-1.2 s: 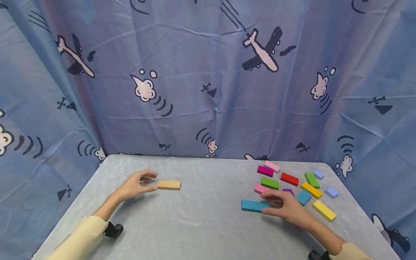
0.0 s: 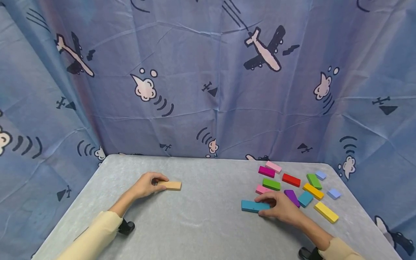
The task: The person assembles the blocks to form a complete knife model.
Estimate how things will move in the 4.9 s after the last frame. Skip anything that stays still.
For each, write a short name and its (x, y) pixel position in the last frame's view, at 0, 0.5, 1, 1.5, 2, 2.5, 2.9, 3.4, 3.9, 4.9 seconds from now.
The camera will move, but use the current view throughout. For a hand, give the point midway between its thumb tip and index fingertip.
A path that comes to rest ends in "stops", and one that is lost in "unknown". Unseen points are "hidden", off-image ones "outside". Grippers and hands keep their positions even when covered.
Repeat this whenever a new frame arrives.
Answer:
long teal block: (255, 207) (247, 197) (236, 190) (223, 186) (208, 186) (197, 186) (193, 186) stops
right hand: (262, 206) (255, 196) (245, 190) (231, 187) (216, 186) (206, 186) (202, 187) (202, 187) (217, 179) (268, 184)

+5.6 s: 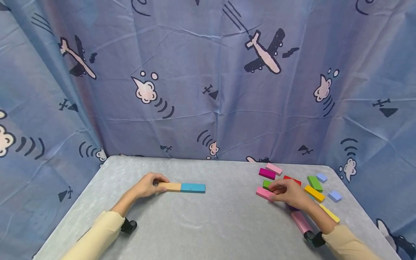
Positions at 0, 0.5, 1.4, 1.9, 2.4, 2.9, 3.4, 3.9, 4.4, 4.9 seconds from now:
bright pink block: (265, 194) (265, 193) (243, 189) (229, 189) (216, 189) stops
right hand: (274, 193) (273, 196) (250, 189) (237, 189) (224, 189) (221, 189) (235, 182) (259, 180) (274, 178) (278, 184)

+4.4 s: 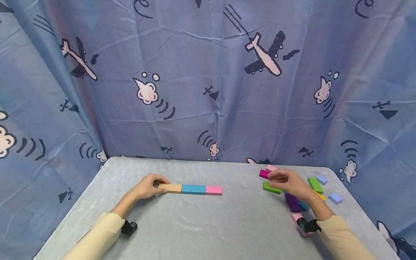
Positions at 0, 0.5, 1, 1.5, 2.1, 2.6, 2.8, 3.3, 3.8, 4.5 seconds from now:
green block: (272, 188) (273, 188) (273, 188) (267, 186) (249, 188) (235, 190) (233, 191) stops
right hand: (274, 180) (278, 186) (278, 188) (273, 185) (256, 187) (242, 189) (239, 191) (237, 192) (251, 186) (283, 186)

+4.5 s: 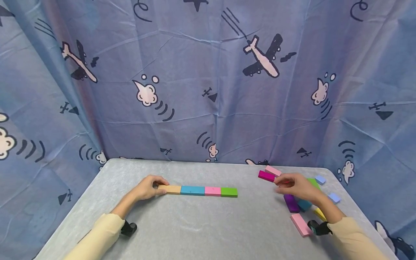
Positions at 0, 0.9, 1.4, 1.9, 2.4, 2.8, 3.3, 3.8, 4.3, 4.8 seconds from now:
purple block: (291, 203) (291, 203) (291, 203) (285, 204) (285, 204) (283, 201) (275, 197) (261, 195) (252, 192) (247, 192)
right hand: (281, 187) (293, 200) (292, 202) (287, 196) (287, 203) (285, 199) (278, 198) (269, 195) (260, 191) (255, 192)

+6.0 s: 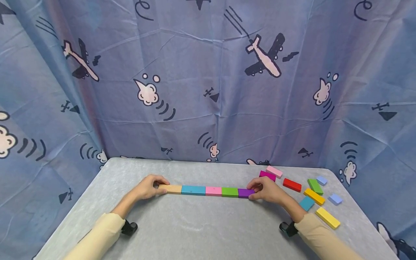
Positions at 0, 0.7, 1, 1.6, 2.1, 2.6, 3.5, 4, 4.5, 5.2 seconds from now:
light pink block: (302, 225) (302, 225) (302, 225) (302, 225) (303, 225) (302, 225) (282, 212) (276, 199) (270, 194) (265, 194)
right hand: (254, 193) (280, 194) (291, 200) (301, 212) (304, 223) (303, 223) (284, 208) (278, 199) (273, 194) (272, 194)

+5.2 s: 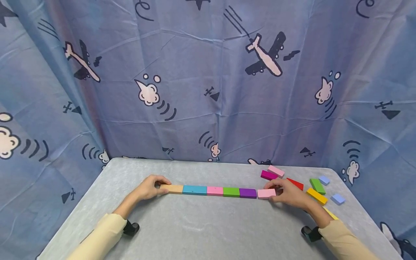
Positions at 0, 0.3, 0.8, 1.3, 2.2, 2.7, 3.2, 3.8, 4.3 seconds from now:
light pink block: (266, 194) (266, 193) (265, 188) (247, 186) (219, 194) (214, 196) stops
right hand: (273, 194) (273, 194) (272, 188) (255, 185) (227, 193) (222, 196) stops

